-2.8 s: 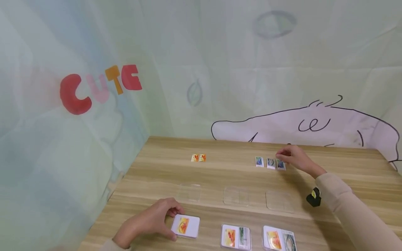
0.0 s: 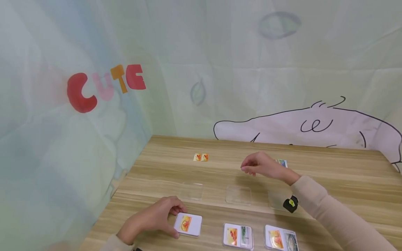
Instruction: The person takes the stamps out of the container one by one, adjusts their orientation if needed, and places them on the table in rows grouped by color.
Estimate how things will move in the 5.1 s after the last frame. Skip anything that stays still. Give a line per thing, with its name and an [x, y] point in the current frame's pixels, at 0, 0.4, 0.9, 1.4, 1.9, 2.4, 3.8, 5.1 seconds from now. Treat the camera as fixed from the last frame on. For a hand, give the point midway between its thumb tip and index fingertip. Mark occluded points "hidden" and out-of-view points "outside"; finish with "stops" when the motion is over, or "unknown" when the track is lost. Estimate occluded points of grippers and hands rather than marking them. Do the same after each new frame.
right hand: [234, 168] [227, 173] [216, 178] [207, 184] [204, 185] [203, 186] [200, 189] [196, 193]

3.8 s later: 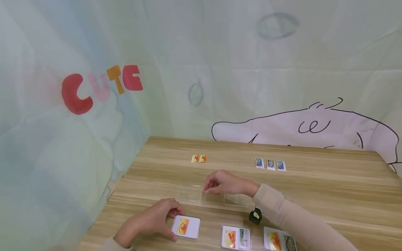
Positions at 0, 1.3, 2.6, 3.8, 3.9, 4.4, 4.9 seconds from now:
right hand: [198, 191] [194, 195] [186, 204] [180, 214] [180, 215] [179, 218] [177, 219]

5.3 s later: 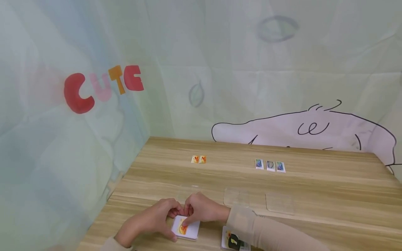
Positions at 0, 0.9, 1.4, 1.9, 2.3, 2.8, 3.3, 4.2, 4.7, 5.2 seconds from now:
orange and yellow stamp: [183, 227] [184, 225] [185, 223] [186, 223] stops

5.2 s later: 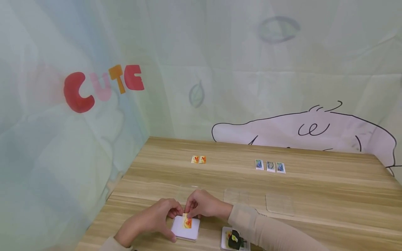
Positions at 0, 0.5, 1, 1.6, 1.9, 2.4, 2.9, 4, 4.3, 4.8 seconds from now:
orange and yellow stamp: [187, 221] [187, 221] [188, 220] [189, 218] [190, 215] [192, 211] [196, 205] [205, 191] [208, 186] [211, 180]
right hand: [180, 214] [180, 213] [181, 212] [182, 210] [183, 208] [186, 204] [189, 198] [199, 184] [201, 181] [205, 175]

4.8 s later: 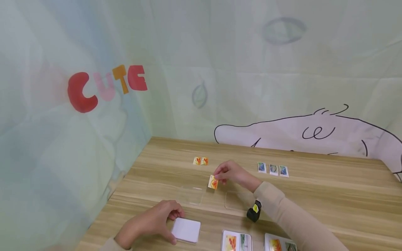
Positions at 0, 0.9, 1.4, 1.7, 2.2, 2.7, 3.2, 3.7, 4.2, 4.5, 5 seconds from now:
orange and yellow stamp: [213, 182] [218, 178] [219, 176] [220, 176] [222, 174] [222, 173] [220, 170] [218, 167] [216, 165] stops
right hand: [207, 176] [212, 172] [213, 170] [214, 169] [216, 168] [217, 167] [214, 163] [212, 161] [211, 160] stops

